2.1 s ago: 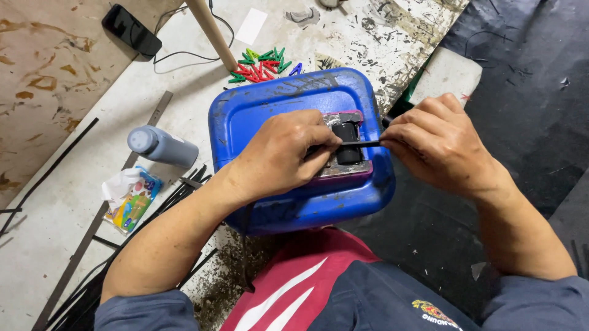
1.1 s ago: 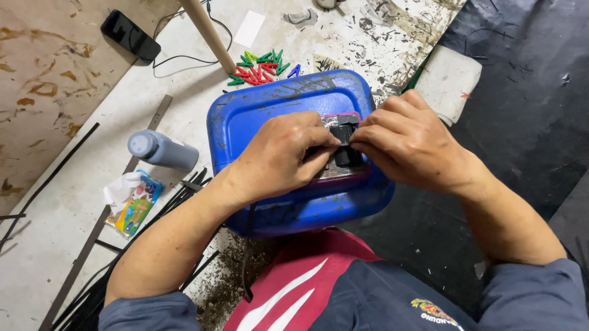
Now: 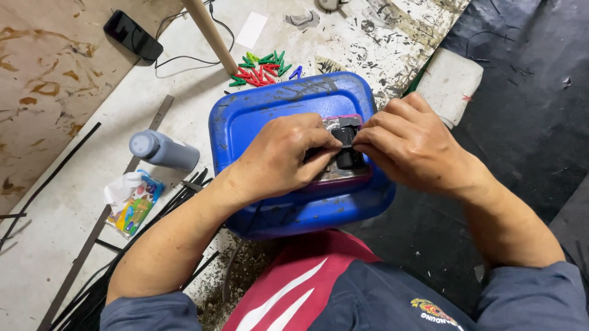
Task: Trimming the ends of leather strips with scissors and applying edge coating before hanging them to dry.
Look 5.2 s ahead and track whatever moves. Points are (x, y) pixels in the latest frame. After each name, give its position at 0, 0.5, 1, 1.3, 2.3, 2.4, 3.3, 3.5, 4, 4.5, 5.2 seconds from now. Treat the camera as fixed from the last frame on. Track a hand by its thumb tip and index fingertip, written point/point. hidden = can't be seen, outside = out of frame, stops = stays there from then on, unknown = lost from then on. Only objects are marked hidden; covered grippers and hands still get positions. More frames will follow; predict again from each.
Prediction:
long black leather strip: (348, 147) (352, 146) (360, 146) (348, 146) (344, 144) (347, 145) (357, 144) (358, 145) (351, 146) (362, 145) (370, 145)
right hand: (355, 143)/(361, 137) (361, 146)/(365, 140) (377, 142)/(383, 138) (358, 146)/(359, 139) (351, 142)/(356, 139) (354, 141)/(360, 136) (374, 139)/(379, 136) (374, 141)/(379, 138) (362, 142)/(367, 137) (378, 139)/(385, 138) (391, 140)/(396, 138)

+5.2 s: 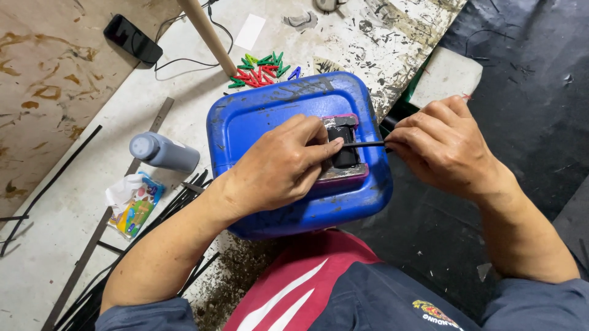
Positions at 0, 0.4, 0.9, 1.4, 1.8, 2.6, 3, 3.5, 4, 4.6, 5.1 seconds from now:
long black leather strip: (366, 144) (374, 143) (381, 143) (386, 142) (390, 143) (393, 141) (399, 152) (395, 193) (390, 278) outside outside
left hand: (326, 156)/(342, 146) (334, 154)/(353, 144) (340, 152)/(363, 143) (344, 155)/(369, 143) (339, 150)/(375, 143) (324, 149)/(370, 112) (344, 155)/(345, 139) (388, 219)/(379, 221) (381, 276)/(375, 287) outside outside
right hand: (387, 139)/(392, 137) (396, 138)/(401, 138) (402, 137)/(408, 139) (409, 136)/(414, 138) (412, 136)/(416, 139) (420, 141)/(429, 145) (426, 154)/(433, 157) (410, 199)/(410, 197) (396, 271)/(395, 273) outside outside

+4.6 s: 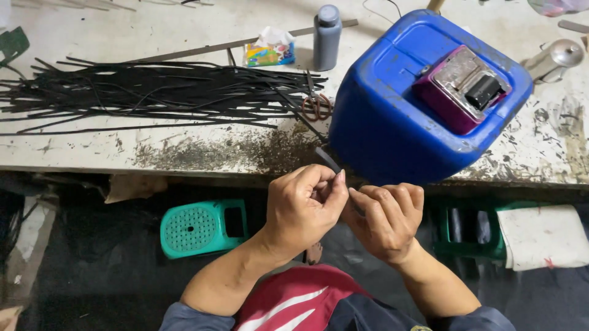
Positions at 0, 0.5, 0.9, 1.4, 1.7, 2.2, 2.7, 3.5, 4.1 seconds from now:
long black leather strip: (348, 188) (291, 186) (245, 188) (197, 181) (176, 174) (139, 181) (85, 204) outside outside
left hand: (341, 174)/(336, 186) (287, 195)/(285, 206) (240, 198)/(237, 207) (177, 193)/(179, 204) (154, 187)/(157, 197) (90, 194)/(97, 207) outside outside outside
right hand: (348, 187)/(350, 190) (297, 206)/(299, 205) (261, 206)/(256, 203) (225, 200)/(224, 198) (210, 192)/(213, 195) (195, 195)/(198, 194) (154, 196)/(160, 195) (105, 194)/(109, 194) (83, 179)/(91, 181)

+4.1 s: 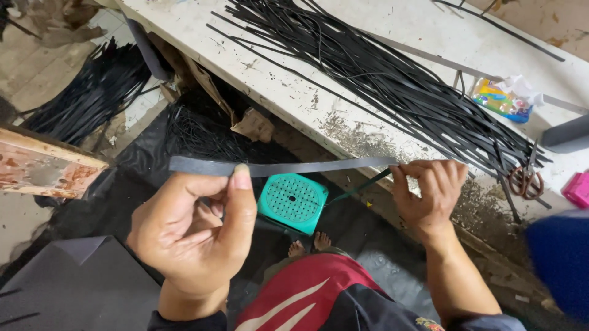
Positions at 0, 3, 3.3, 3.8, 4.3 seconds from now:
left hand: (243, 172)/(236, 198) outside outside outside unknown

